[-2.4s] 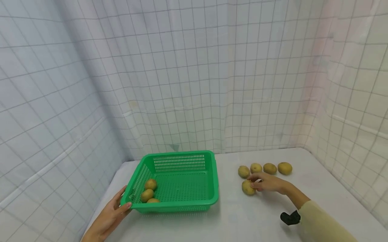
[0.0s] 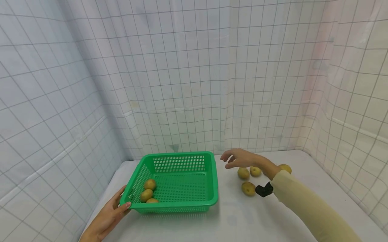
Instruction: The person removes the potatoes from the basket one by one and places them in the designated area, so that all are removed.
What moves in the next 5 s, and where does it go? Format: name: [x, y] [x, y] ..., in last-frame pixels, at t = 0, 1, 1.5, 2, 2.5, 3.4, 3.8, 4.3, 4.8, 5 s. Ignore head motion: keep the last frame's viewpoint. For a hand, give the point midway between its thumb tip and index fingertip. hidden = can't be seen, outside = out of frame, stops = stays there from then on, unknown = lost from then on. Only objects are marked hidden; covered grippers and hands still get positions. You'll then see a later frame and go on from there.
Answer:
small round yellow potato: [150, 185] [150, 185] [150, 185] [150, 185] [150, 185] [150, 185] [150, 185] [154, 185] [158, 177] [158, 175]
right hand: [217, 164] [198, 163] [189, 165] [178, 166] [168, 169] [151, 178] [145, 186] [146, 185] [150, 176] [151, 174]

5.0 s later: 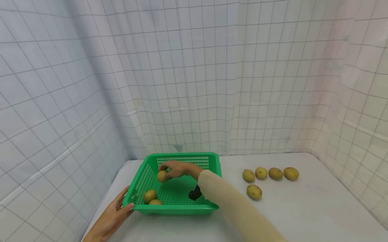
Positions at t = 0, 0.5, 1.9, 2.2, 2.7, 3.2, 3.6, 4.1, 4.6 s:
small round yellow potato: [162, 176] [167, 172] [196, 166] [202, 166] [211, 164] [219, 164] [229, 166] [241, 170] [255, 176]
right hand: [154, 175] [158, 172] [188, 165] [194, 165] [203, 164] [211, 162] [221, 166] [233, 169] [248, 174]

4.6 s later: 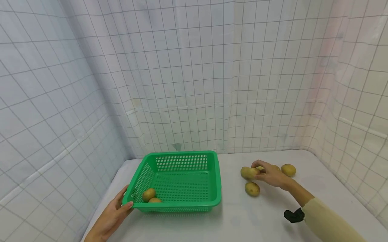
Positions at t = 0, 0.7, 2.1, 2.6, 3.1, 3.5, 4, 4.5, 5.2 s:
small round yellow potato: [252, 173] [265, 182] [264, 185] stops
right hand: [245, 172] [258, 182] [252, 177] [242, 170] [235, 167] [227, 166] [215, 165] [205, 165] [187, 168]

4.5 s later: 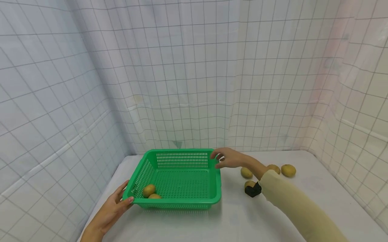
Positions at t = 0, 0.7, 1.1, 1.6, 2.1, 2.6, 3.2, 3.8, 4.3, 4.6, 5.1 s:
oval yellow potato: [149, 190] [149, 190] [149, 190] [149, 190] [149, 190] [149, 190] [149, 190] [153, 185] [162, 176] [168, 172] [178, 170]
right hand: [206, 163] [188, 166] [178, 165] [166, 169] [155, 176] [147, 181] [146, 190] [146, 185] [154, 175] [160, 172] [170, 170]

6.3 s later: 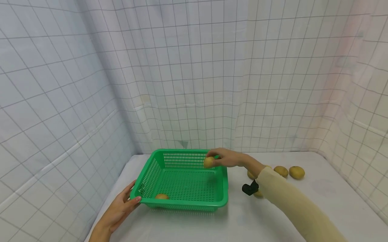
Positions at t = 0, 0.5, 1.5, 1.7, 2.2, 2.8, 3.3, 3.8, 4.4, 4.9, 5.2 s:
oval yellow potato: [209, 162] [220, 161] [243, 161] [248, 163] [260, 167] [275, 174] [288, 181] [290, 190] stops
right hand: [201, 161] [213, 159] [236, 159] [241, 160] [254, 165] [268, 171] [281, 178] [283, 189] [281, 185] [274, 178] [264, 173]

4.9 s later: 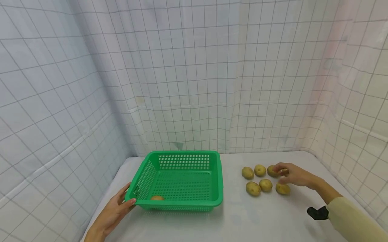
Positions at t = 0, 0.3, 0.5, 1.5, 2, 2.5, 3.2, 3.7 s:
right hand: [268, 176] [258, 172] [250, 169] [218, 164] [204, 164] [184, 165] [165, 174] [157, 183]

